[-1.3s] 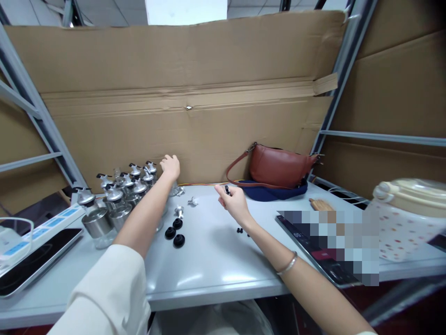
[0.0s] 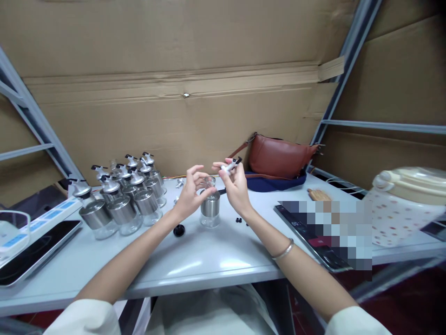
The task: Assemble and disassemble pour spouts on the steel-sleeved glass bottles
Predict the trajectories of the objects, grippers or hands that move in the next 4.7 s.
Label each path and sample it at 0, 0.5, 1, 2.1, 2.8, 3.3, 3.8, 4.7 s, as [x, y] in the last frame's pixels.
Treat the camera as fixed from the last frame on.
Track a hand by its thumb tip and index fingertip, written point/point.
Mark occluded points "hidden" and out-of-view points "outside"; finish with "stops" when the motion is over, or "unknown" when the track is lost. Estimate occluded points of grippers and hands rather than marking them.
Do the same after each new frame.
steel-sleeved glass bottle: [210, 206] [211, 207] [211, 209] [210, 211] [209, 212] [209, 212] [196, 171] [167, 173]
assembled pour spout with black lever: [230, 167] [210, 172] [209, 173] [208, 177] [208, 181] [209, 182] [190, 141] hidden
left hand: [216, 190]/[204, 170] [217, 194]/[208, 168] [217, 194]/[211, 166] [215, 195]/[209, 176] [214, 195]/[204, 187] [214, 195]/[205, 185] [196, 154]/[195, 116] [169, 157]/[172, 155]
right hand: [220, 169]/[225, 162] [211, 168]/[209, 170] [209, 169]/[208, 173] [212, 174]/[208, 178] [213, 184]/[210, 180] [213, 184]/[210, 178] [226, 163]/[217, 167] [223, 165]/[213, 171]

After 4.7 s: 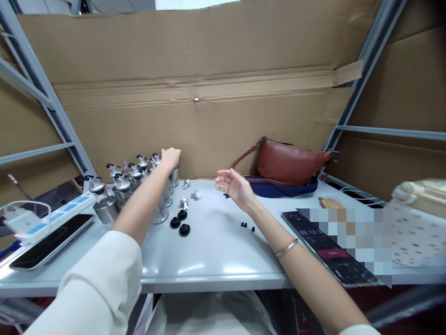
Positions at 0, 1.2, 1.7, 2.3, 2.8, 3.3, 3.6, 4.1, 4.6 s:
silver spout nozzle: [184, 203] [184, 203] [186, 205] [188, 207] [203, 202] [211, 206] [213, 209] [215, 213] [216, 213]
tiny black cap: [242, 224] [242, 224] [242, 224] [242, 224] [242, 224] [242, 224] [242, 224] [240, 223] [223, 206]
left hand: [176, 158]/[179, 156] [174, 157]/[177, 160] [193, 191]/[196, 193] [191, 206]/[192, 198] [206, 206]/[205, 200] [212, 219]/[217, 207] [215, 223]/[220, 214] [215, 227]/[218, 220] [216, 225]/[220, 219]
right hand: [229, 168]/[219, 174] [230, 168]/[221, 173] [210, 204]/[209, 204] [213, 221]/[208, 218] [209, 200]/[207, 201] [214, 206]/[209, 205] [221, 212]/[216, 210] [242, 222]/[242, 222] [223, 207]/[227, 205]

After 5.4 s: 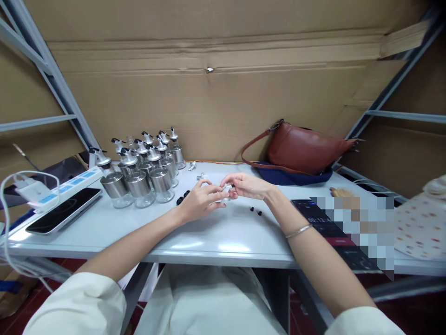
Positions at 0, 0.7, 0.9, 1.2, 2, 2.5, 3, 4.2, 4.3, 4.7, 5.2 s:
silver spout nozzle: [227, 191] [229, 192] [223, 187] [224, 188] [225, 188] [224, 188] [229, 191] [238, 166] [238, 166] [238, 167] [236, 169]
tiny black cap: [231, 188] [246, 207] [250, 213] stops
tiny black cap: [252, 209] [252, 209] [252, 209] [252, 209] [231, 180] [230, 182] [231, 189] hidden hidden hidden hidden
left hand: [224, 205]/[228, 197] [225, 206]/[231, 199] [222, 201]/[225, 192] [223, 202]/[226, 194] [224, 203]/[226, 194] [222, 202]/[226, 195] [225, 206]/[230, 197] [256, 213]/[258, 217] stops
right hand: [233, 181]/[222, 186] [234, 190]/[225, 190] [227, 182]/[222, 183] [243, 205]/[245, 200] [233, 183]/[232, 179] [231, 189]/[231, 183] [232, 197]/[221, 191] [239, 161]/[245, 163] [240, 161]/[246, 163] [241, 162]/[245, 164] [237, 165]/[243, 166]

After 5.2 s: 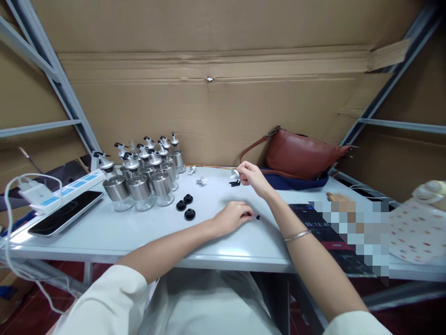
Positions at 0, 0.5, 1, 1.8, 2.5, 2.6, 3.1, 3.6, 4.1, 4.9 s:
silver spout nozzle: [235, 174] [227, 184] [228, 187] [236, 177] [217, 183] [217, 182] [221, 180] [213, 179] [217, 181] [217, 181]
left hand: [253, 219]/[256, 219] [227, 189]/[225, 183] [228, 193]/[224, 188] [270, 227]/[269, 229] [224, 183]/[222, 185] [223, 182]/[221, 184] [220, 178]/[221, 176] [225, 182]/[214, 179] [224, 182]/[215, 182] [222, 186]/[217, 175]
right hand: [235, 170]/[241, 171] [231, 162]/[231, 180] [231, 163]/[230, 185] [234, 162]/[242, 174] [219, 186]/[221, 181] [219, 186]/[220, 181] [223, 175]/[221, 177] [221, 176]/[228, 177] [219, 183]/[227, 182] [216, 185]/[223, 182]

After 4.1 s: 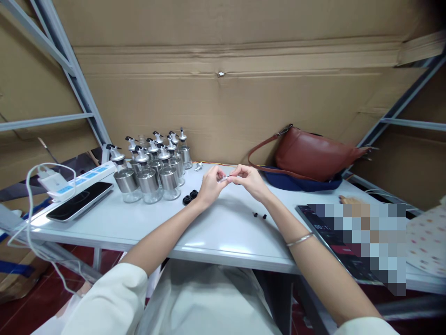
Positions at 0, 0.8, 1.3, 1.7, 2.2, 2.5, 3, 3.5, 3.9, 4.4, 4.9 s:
silver spout nozzle: [224, 178] [224, 178] [230, 180] [230, 175] [230, 187] [235, 188] [233, 186] [231, 181] [234, 177] [227, 176] [225, 180]
round black spout stopper: [194, 194] [194, 194] [194, 194] [194, 194] [194, 194] [194, 194] [194, 194] [194, 194] [216, 180] stops
left hand: [231, 179]/[223, 178] [229, 183]/[225, 172] [235, 186]/[226, 182] [239, 184]/[227, 174] [234, 195]/[234, 189] [235, 198]/[235, 195] [234, 195]/[232, 186] [197, 186]/[200, 187] [214, 179]/[212, 177] [217, 178]/[214, 176] [216, 182]/[211, 180]
right hand: [226, 179]/[234, 179] [224, 182]/[230, 179] [228, 174]/[230, 175] [231, 172]/[228, 169] [235, 179]/[231, 178] [238, 182]/[226, 184] [239, 181]/[230, 181] [239, 176]/[235, 178] [235, 176]/[242, 175] [231, 177]/[234, 176] [226, 184]/[231, 180]

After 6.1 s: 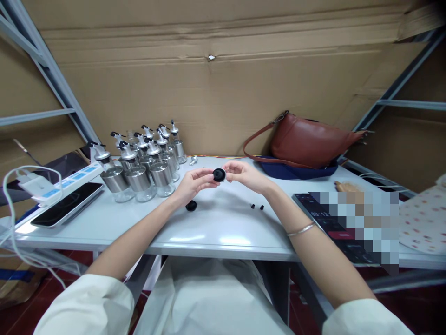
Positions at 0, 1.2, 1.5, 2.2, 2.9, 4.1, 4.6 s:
silver spout nozzle: [224, 174] hidden hidden [216, 187] [213, 169] [217, 174] [218, 175]
black spout lever: hidden hidden hidden hidden [238, 174] [240, 174] [226, 179]
left hand: [216, 176]/[216, 174] [220, 182]/[213, 176] [220, 185]/[213, 178] [214, 188]/[209, 181] [216, 185]/[214, 177] [219, 188]/[215, 170] [215, 188]/[219, 178]
right hand: [222, 177]/[222, 174] [218, 181]/[218, 174] [219, 184]/[218, 176] [216, 189]/[220, 180] [247, 166]/[239, 167] [244, 181]/[242, 182] [230, 181]/[228, 178]

